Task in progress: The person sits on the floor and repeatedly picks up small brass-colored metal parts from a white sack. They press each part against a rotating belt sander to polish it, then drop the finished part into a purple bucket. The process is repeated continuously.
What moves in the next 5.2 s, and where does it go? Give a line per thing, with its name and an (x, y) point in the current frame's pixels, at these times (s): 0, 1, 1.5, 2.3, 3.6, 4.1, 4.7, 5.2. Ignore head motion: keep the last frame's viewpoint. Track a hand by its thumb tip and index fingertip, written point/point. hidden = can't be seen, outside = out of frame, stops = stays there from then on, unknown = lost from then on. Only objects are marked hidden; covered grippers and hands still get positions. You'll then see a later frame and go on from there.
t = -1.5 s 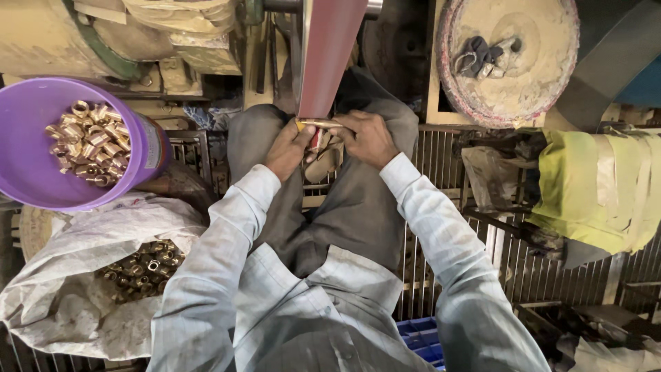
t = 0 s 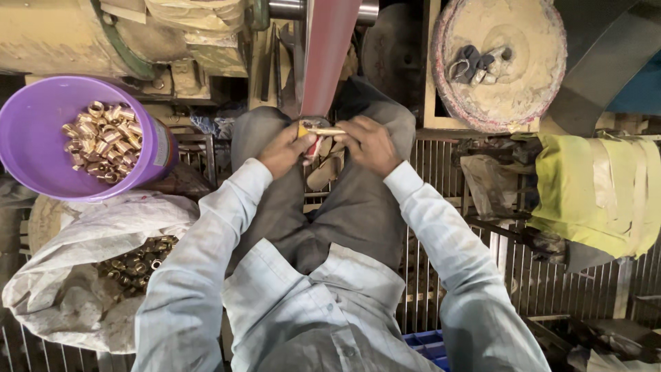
brass holding rod: (334, 131) (339, 132) (331, 129) (329, 124) (344, 157) (340, 176) (330, 129) (330, 129)
red and white cloth pad: (312, 148) (320, 148) (315, 147) (318, 142) (320, 172) (318, 184) (317, 147) (319, 147)
small brass fitting: (314, 130) (316, 131) (311, 127) (310, 124) (315, 154) (319, 175) (311, 129) (312, 128)
left hand: (313, 135)/(321, 138) (316, 140)/(321, 127) (315, 137)/(323, 131) (316, 131)/(322, 129) (314, 165)/(321, 145) (319, 185)/(323, 160) (315, 137)/(322, 136) (317, 135)/(324, 133)
right hand: (338, 136)/(337, 124) (343, 136)/(342, 124) (340, 136)/(338, 119) (336, 125)/(336, 119) (341, 171)/(336, 156) (351, 182)/(351, 169) (339, 134)/(337, 124) (335, 124)/(346, 133)

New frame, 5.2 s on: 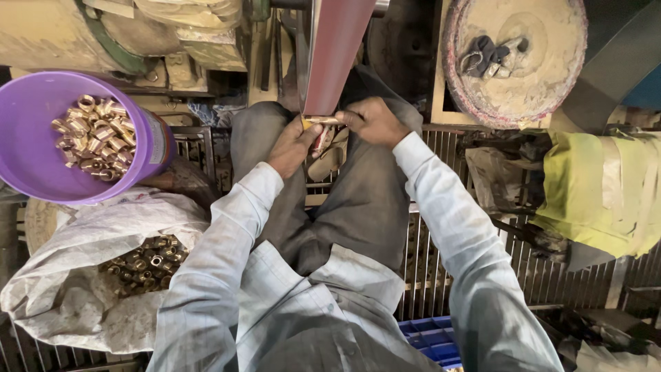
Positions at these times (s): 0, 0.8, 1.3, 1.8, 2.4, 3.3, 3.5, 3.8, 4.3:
brass holding rod: (333, 121) (332, 118) (334, 120) (333, 120) (332, 121) (338, 238) (323, 233) (308, 236) (280, 236)
red and white cloth pad: (321, 139) (319, 137) (324, 140) (322, 139) (322, 140) (310, 223) (294, 234) (278, 228) (160, 198)
small brass fitting: (314, 120) (311, 117) (315, 120) (312, 119) (312, 120) (310, 229) (295, 224) (280, 224) hidden
left hand: (319, 127)/(326, 125) (317, 127)/(323, 126) (320, 128)/(327, 127) (319, 128)/(325, 125) (318, 129)/(324, 126) (308, 249)/(318, 209) (296, 248)/(306, 211) (277, 235)/(287, 210) (153, 194)/(154, 178)
right hand: (337, 116)/(349, 124) (342, 122)/(340, 110) (340, 116)/(348, 125) (339, 127)/(341, 114) (336, 116)/(345, 127) (340, 246)/(345, 227) (338, 234)/(332, 241) (323, 228)/(307, 248) (297, 231)/(291, 251)

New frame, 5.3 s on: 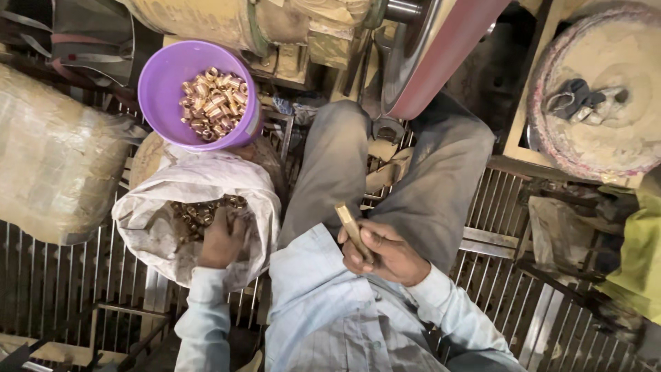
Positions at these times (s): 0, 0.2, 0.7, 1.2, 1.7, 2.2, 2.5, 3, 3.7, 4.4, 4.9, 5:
brass holding rod: (353, 231) (354, 234) (355, 232) (357, 237) (348, 239) (365, 234) (379, 229) (373, 226) (364, 234) (372, 238) (371, 234) (370, 230)
red and white cloth pad: hidden hidden hidden (235, 219) (300, 237) (318, 229) (320, 213) (363, 216) (345, 233) (358, 224) (353, 237) (353, 235)
small brass fitting: hidden hidden hidden hidden (322, 229) (343, 222) (358, 219) (362, 218) (352, 225) (357, 228) stops
left hand: (241, 216)/(234, 210) (245, 214)/(231, 208) (241, 202)/(234, 201) (244, 214)/(243, 211) (314, 233)/(312, 229) (336, 231)/(335, 222) (320, 201)/(326, 194) (356, 209)/(357, 211) (350, 208)/(359, 217) (354, 208)/(359, 215) (357, 208)/(357, 220) (360, 208)/(360, 218)
right hand: (368, 228)/(344, 242) (369, 230)/(345, 245) (364, 248)/(347, 237) (358, 250)/(360, 231) (357, 253)/(359, 229) (367, 246)/(370, 226) (379, 239)/(382, 221) (374, 239)/(377, 219) (362, 245)/(366, 226) (362, 243)/(362, 233) (370, 246)/(373, 228) (372, 243)/(376, 224)

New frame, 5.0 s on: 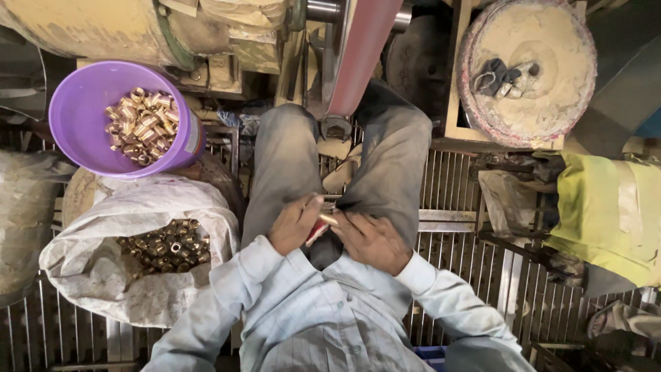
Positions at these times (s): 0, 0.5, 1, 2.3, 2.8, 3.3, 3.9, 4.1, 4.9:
brass holding rod: (332, 220) (338, 222) (358, 214) (357, 183) (362, 125) (358, 119) (354, 122) (364, 143) (373, 212)
red and white cloth pad: (317, 227) (324, 210) (320, 213) (337, 192) (340, 139) (343, 137) (341, 138) (342, 161) (353, 197)
small brass fitting: (322, 216) (324, 214) (333, 204) (334, 179) (341, 123) (337, 118) (335, 119) (338, 140) (350, 209)
left hand: (319, 200)/(322, 210) (323, 202)/(320, 198) (308, 194)/(323, 192) (332, 189)/(341, 172) (340, 130)/(349, 122) (339, 125)/(346, 123) (338, 124)/(345, 128) (338, 150)/(344, 142) (344, 215)/(360, 189)
right hand: (336, 232)/(336, 213) (328, 227)/(327, 211) (349, 221)/(354, 205) (361, 193)/(366, 175) (364, 134)/(366, 118) (359, 124)/(363, 116) (358, 125)/(359, 122) (362, 150)/(360, 141) (375, 220)/(382, 199)

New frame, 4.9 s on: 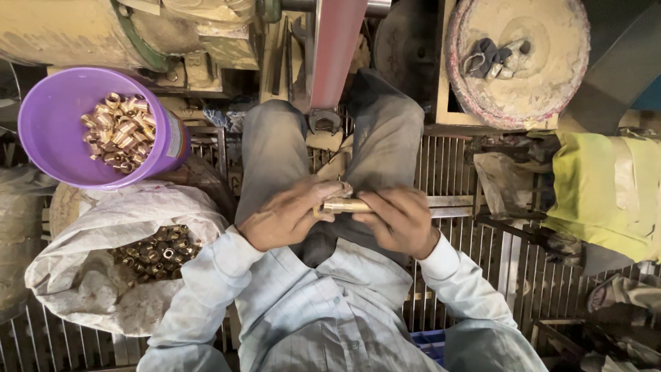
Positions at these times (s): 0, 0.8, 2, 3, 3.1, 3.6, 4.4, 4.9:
brass holding rod: (356, 207) (345, 144) (339, 109) (342, 116) (342, 114) (340, 112) (339, 114) (349, 115)
red and white cloth pad: (335, 193) (325, 159) (328, 128) (331, 134) stops
small brass fitting: (333, 206) (325, 141) (321, 109) stops
left hand: (327, 211)/(341, 184) (322, 152)/(328, 133) (325, 112)/(332, 115) (328, 125)/(337, 119) stops
right hand: (359, 215)/(364, 193) (348, 151)/(348, 135) (345, 113)/(342, 106) (350, 125)/(348, 108) (351, 121)/(348, 105) (345, 118)/(344, 103) (345, 110)/(352, 119) (342, 106)/(346, 127)

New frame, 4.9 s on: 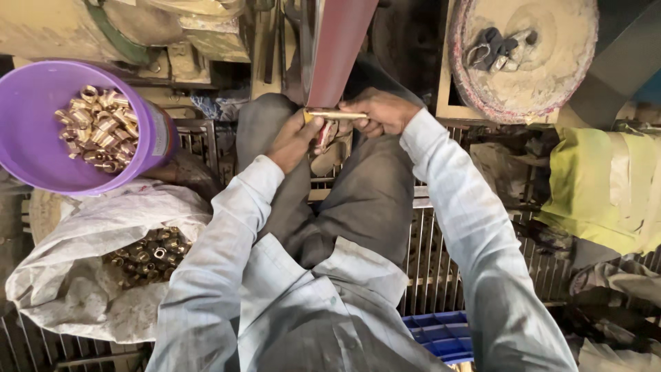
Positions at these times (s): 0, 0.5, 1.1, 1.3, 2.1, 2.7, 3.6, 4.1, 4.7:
brass holding rod: (346, 115) (335, 117) (333, 112) (330, 112) (342, 114) (352, 218) (331, 243) (313, 247) (291, 232)
red and white cloth pad: (326, 133) (321, 135) (321, 131) (321, 130) (320, 134) (324, 209) (291, 242) (283, 244) (275, 237)
small brass fitting: (316, 113) (314, 116) (312, 111) (312, 110) (314, 112) (324, 203) (296, 226) (286, 230) (277, 229)
left hand: (321, 120)/(328, 119) (317, 124)/(326, 113) (318, 116)/(326, 115) (318, 116)/(325, 115) (319, 119)/(326, 115) (322, 214)/(337, 191) (276, 237)/(308, 213) (282, 244)/(306, 224) (278, 208)/(285, 221)
right hand: (340, 106)/(343, 127) (344, 124)/(343, 108) (340, 117)/(341, 105) (340, 113)/(341, 108) (337, 102)/(339, 129) (347, 228)/(355, 206) (339, 226)/(326, 260) (325, 239)/(313, 268) (298, 236)/(307, 245)

